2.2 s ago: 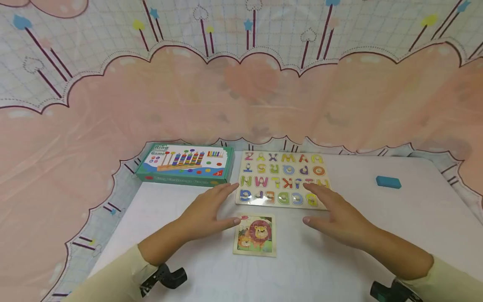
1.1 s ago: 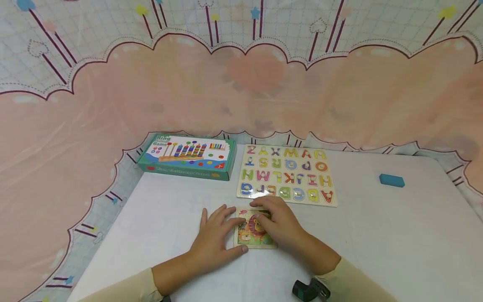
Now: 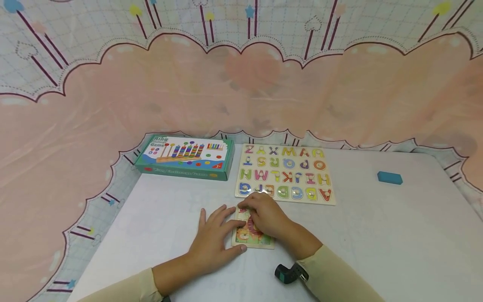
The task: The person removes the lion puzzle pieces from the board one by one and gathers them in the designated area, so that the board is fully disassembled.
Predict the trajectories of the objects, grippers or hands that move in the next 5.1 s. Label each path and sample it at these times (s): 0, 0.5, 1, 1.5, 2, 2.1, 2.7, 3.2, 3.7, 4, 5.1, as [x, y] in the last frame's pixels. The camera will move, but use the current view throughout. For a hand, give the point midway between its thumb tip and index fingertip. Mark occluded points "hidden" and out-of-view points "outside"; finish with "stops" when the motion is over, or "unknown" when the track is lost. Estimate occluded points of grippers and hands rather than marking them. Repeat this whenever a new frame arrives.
cream corner puzzle piece with red logo: [242, 212] [242, 214] [243, 214] [244, 211] [245, 210] [247, 208] [277, 210] [284, 212] [283, 214] [282, 215] hidden
left hand: [241, 234] [242, 234] [242, 234] [241, 234] [242, 235] [241, 235] [241, 232] [242, 227] [240, 213] stops
right hand: [238, 209] [239, 211] [238, 212] [237, 212] [238, 207] [239, 204] [271, 204] [278, 207] [276, 208] [275, 203] [245, 210]

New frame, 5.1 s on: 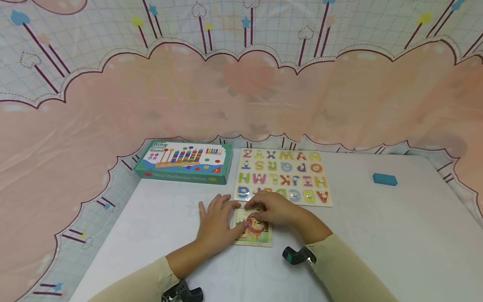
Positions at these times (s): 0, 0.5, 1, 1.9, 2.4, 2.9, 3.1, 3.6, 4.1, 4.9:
edge puzzle piece with lion mane top: [252, 215] [252, 215] [252, 215] [251, 215] [251, 213] [252, 211] [253, 210] [261, 210] [277, 211] [296, 215]
right hand: [244, 212] [245, 214] [244, 215] [244, 214] [244, 213] [242, 212] [243, 212] [253, 210] [269, 211] [287, 215]

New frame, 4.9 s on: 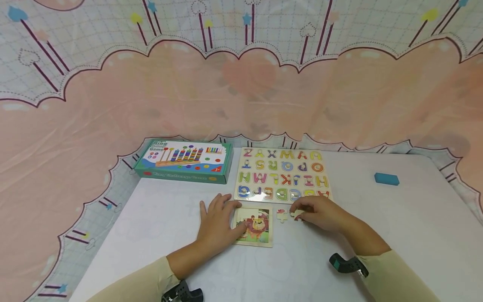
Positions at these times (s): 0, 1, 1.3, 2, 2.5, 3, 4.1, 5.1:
right hand: [288, 215] [290, 209] [289, 206] [270, 207] [258, 214] [254, 217] [257, 219] [251, 214]

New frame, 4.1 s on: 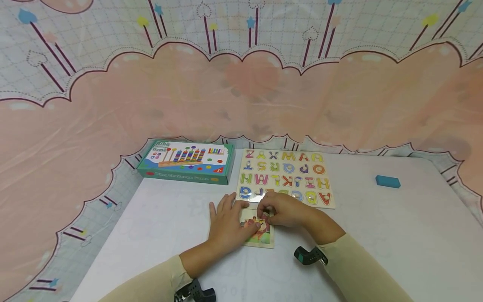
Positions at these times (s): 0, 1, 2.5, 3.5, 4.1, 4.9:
corner puzzle piece with brown and red patches: [266, 214] [263, 213] [295, 210] [317, 216] stops
right hand: [258, 219] [252, 215] [287, 208] [310, 214] [307, 214] [307, 218]

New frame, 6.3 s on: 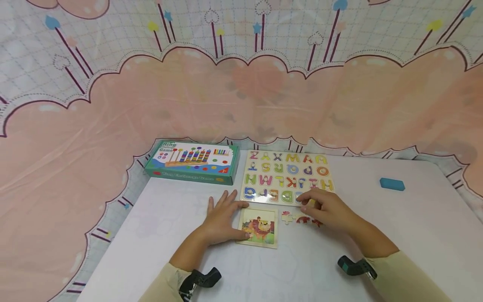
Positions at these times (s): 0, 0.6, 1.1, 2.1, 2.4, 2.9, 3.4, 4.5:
edge puzzle piece with dark green foliage: [248, 225] [248, 225] [248, 225] [248, 223] [249, 221] [250, 221] [250, 221] [274, 218]
right hand: [293, 207] [255, 216] [241, 220] [244, 221] [243, 221] [242, 221] [243, 220] [270, 215]

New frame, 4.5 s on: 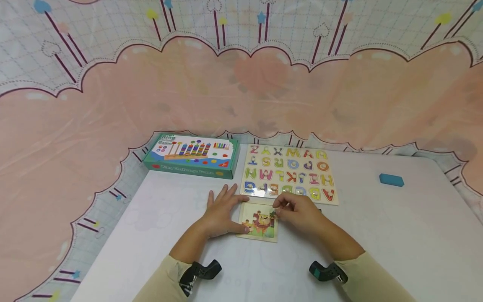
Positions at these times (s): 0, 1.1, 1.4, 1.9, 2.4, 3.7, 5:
edge puzzle piece with dark green foliage: [275, 213] [286, 225] [286, 226] [286, 228] [286, 228] hidden hidden
right hand: [270, 210] [282, 223] [283, 224] [282, 220] [275, 218] [252, 217] [254, 219]

